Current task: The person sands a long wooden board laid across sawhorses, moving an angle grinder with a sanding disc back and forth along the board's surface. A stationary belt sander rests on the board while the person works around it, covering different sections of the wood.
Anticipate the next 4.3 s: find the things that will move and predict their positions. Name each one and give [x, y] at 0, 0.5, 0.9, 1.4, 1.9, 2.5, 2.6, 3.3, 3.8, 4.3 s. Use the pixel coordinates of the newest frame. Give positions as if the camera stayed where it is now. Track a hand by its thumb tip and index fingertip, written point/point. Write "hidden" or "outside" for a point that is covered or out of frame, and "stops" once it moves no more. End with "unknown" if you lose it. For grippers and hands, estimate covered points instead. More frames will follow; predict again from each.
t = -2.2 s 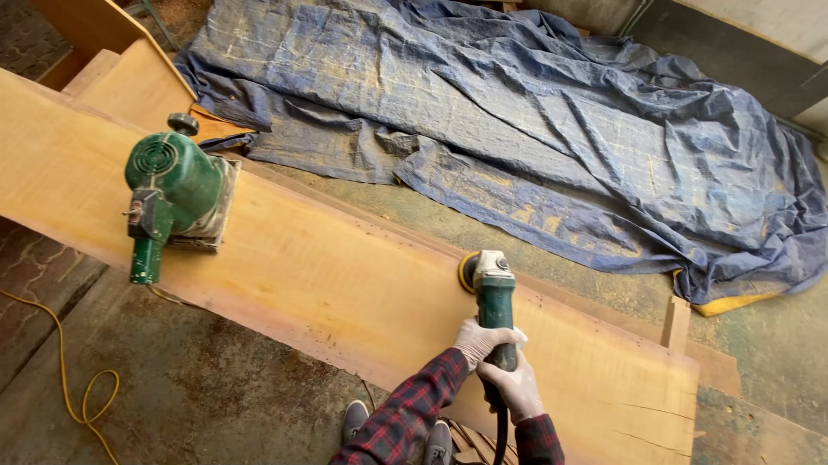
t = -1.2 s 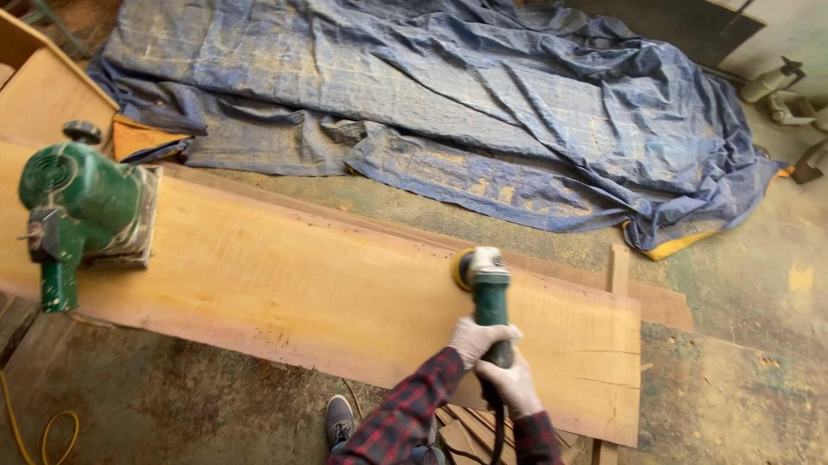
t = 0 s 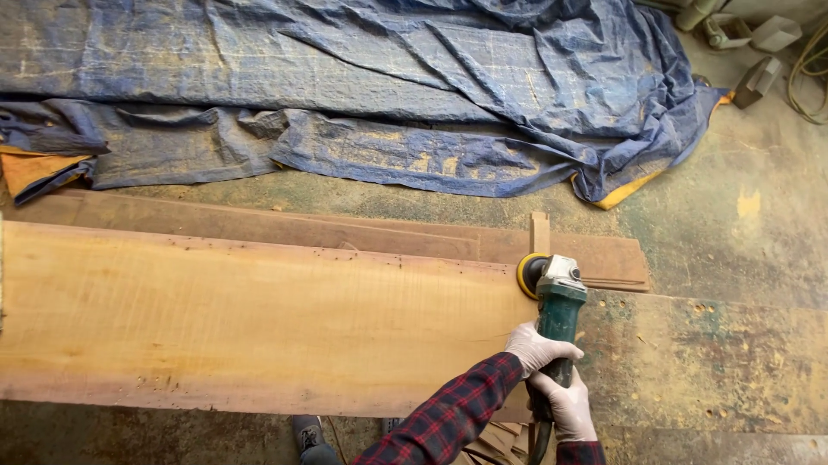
green angle grinder with yellow sanding disc: [558, 318] [376, 293] [251, 304] [440, 339] [338, 328] [458, 355] [451, 356] [233, 325] [339, 343] [501, 399]
left hand: [578, 354]/[561, 334] [400, 320]/[398, 311] [278, 325]/[284, 319] [452, 373]/[446, 360] [361, 361]/[363, 351] [469, 397]/[462, 375] [463, 398]/[457, 375] [254, 351]/[260, 341] [358, 375]/[362, 363] [513, 448]/[503, 421]
right hand: [534, 370]/[543, 361] [363, 353]/[383, 342] [240, 376]/[271, 346] [412, 398]/[430, 388] [325, 399]/[350, 369] [427, 414]/[445, 404] [419, 415]/[439, 404] [215, 402]/[248, 365] [323, 416]/[349, 384] [468, 454]/[485, 440]

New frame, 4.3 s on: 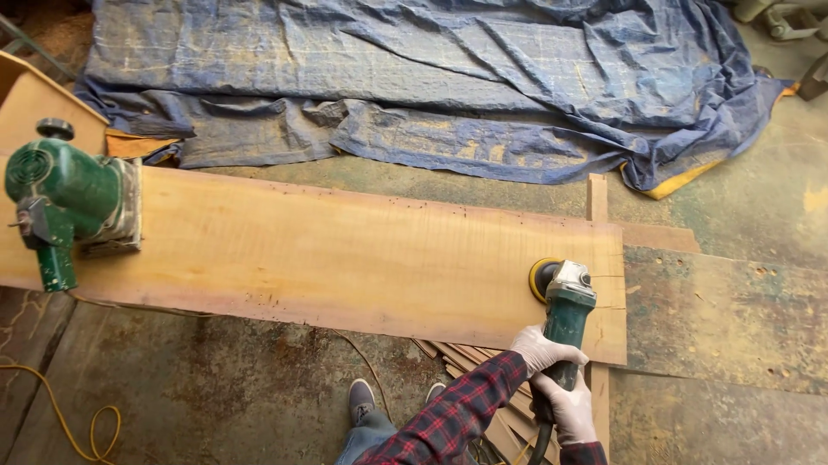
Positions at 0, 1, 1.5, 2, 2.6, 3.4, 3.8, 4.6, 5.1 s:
green angle grinder with yellow sanding disc: [564, 323] [380, 283] [398, 300] [489, 309] [427, 297] [536, 319] [562, 337] [507, 333] [421, 332]
left hand: [581, 359]/[566, 344] [400, 308]/[399, 300] [423, 331]/[422, 322] [510, 343]/[502, 325] [452, 328]/[447, 313] [560, 354]/[549, 338] [581, 375]/[563, 356] [524, 370]/[513, 353] [440, 363]/[441, 353]
right hand: [535, 371]/[549, 365] [370, 346]/[389, 325] [392, 366]/[410, 346] [474, 369]/[488, 360] [418, 362]/[434, 344] [513, 375]/[526, 366] [530, 385]/[546, 375] [483, 391]/[500, 380] [414, 400]/[433, 375]

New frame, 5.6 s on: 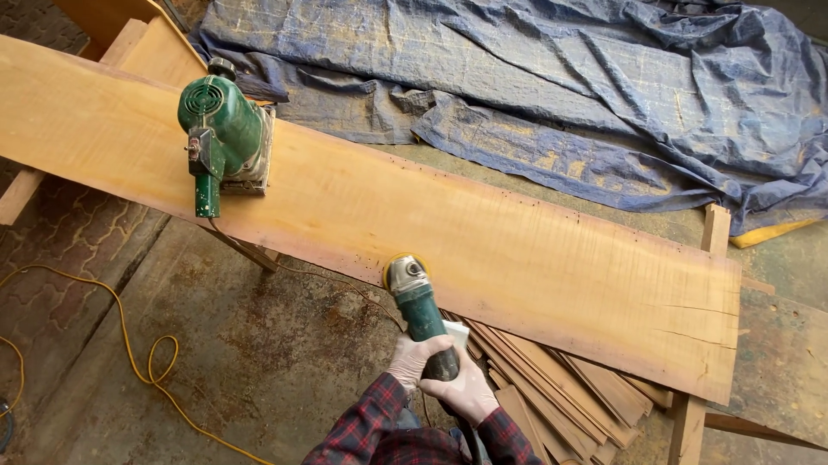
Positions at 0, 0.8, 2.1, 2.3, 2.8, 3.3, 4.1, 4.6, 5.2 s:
green angle grinder with yellow sanding disc: [420, 314] [660, 409] [637, 393] [630, 412] [644, 390] [613, 413] [626, 390] [611, 392] [608, 386]
left hand: [446, 342]/[440, 332] [691, 456]/[674, 433] [653, 440]/[635, 414] [647, 462]/[628, 439] [668, 436]/[643, 410] outside/[643, 438] [663, 436]/[650, 414] [655, 433]/[640, 409] [642, 430]/[631, 409]
right hand: [422, 385]/[442, 357] [618, 459]/[629, 453] [592, 435]/[605, 430] [585, 457]/[598, 450] [604, 437]/[614, 429] outside/[601, 458] [604, 461]/[613, 433] [595, 462]/[606, 434] [577, 454]/[591, 428]

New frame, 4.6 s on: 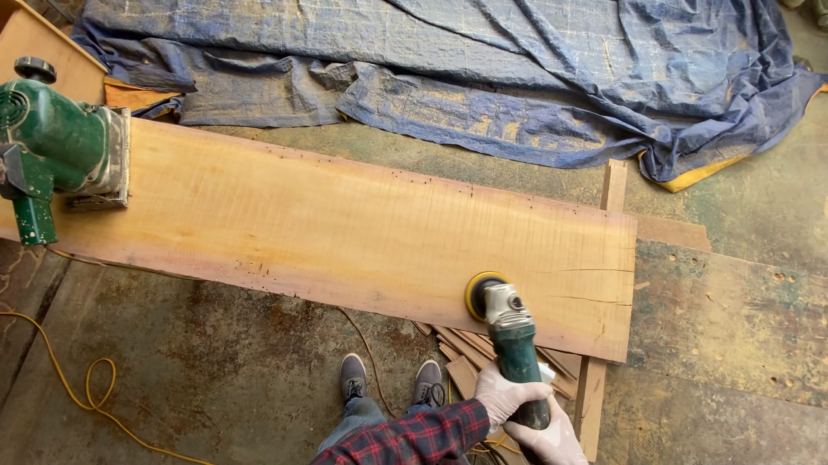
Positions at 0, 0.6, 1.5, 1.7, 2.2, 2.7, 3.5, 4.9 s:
green angle grinder with yellow sanding disc: [516, 354] [515, 349] [439, 339] [435, 343] [591, 381] [579, 371] [574, 367] [512, 349]
left hand: [547, 390]/[538, 368] [536, 388]/[531, 369] [462, 375]/[457, 359] [460, 376]/[455, 363] [615, 426]/[604, 407] [607, 417]/[602, 400] [601, 413]/[597, 397] [539, 390]/[527, 368]
right hand: [504, 424]/[521, 394] [490, 418]/[510, 390] [429, 409]/[451, 378] [426, 417]/[448, 380] [550, 436]/[564, 420] [546, 429]/[563, 404] [539, 425]/[559, 406] [487, 414]/[508, 386]

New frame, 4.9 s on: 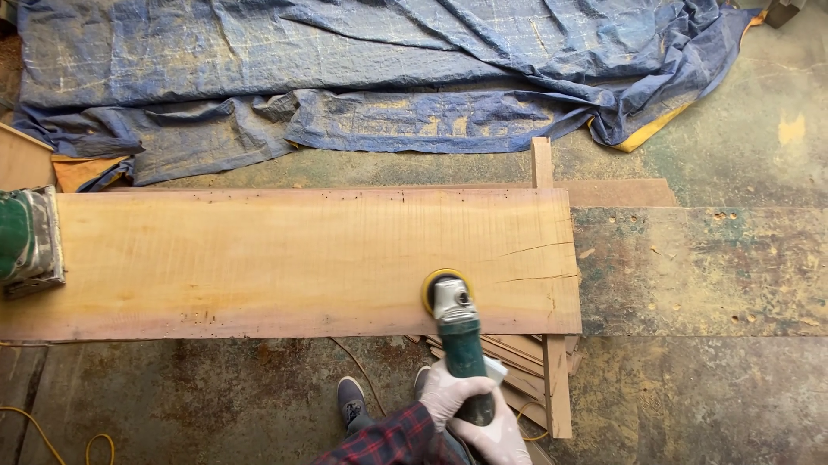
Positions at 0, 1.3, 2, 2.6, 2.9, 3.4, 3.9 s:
green angle grinder with yellow sanding disc: [462, 347] [275, 342] [347, 341] [274, 362] [383, 366] [388, 354] [173, 338]
left hand: [488, 385]/[477, 364] [284, 370]/[291, 361] [343, 380]/[347, 362] [294, 390]/[297, 379] [378, 407]/[383, 386] [380, 396]/[383, 374] [169, 364]/[187, 353]
right hand: [447, 418]/[470, 385] [270, 411]/[307, 374] [322, 398]/[350, 377] [266, 429]/[299, 392] [369, 431]/[393, 408] [377, 410]/[401, 388] [169, 399]/[208, 372]

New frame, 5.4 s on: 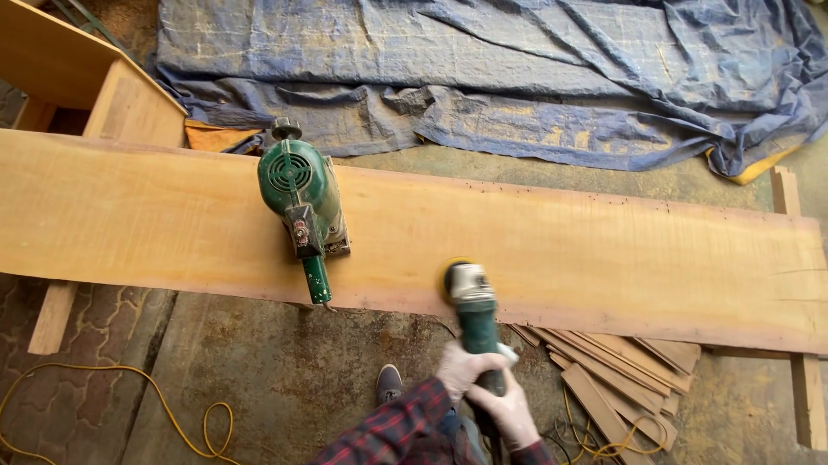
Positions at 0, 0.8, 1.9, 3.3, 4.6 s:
green angle grinder with yellow sanding disc: [477, 327] [475, 330] [415, 331] [569, 336] [556, 312]
left hand: [506, 363]/[500, 348] [507, 356]/[501, 346] [443, 357]/[438, 344] [593, 375]/[581, 357] [565, 342]/[558, 332]
right hand: [470, 388]/[479, 372] [478, 391]/[484, 375] [420, 393]/[432, 369] [547, 389]/[548, 378] [521, 353]/[528, 346]

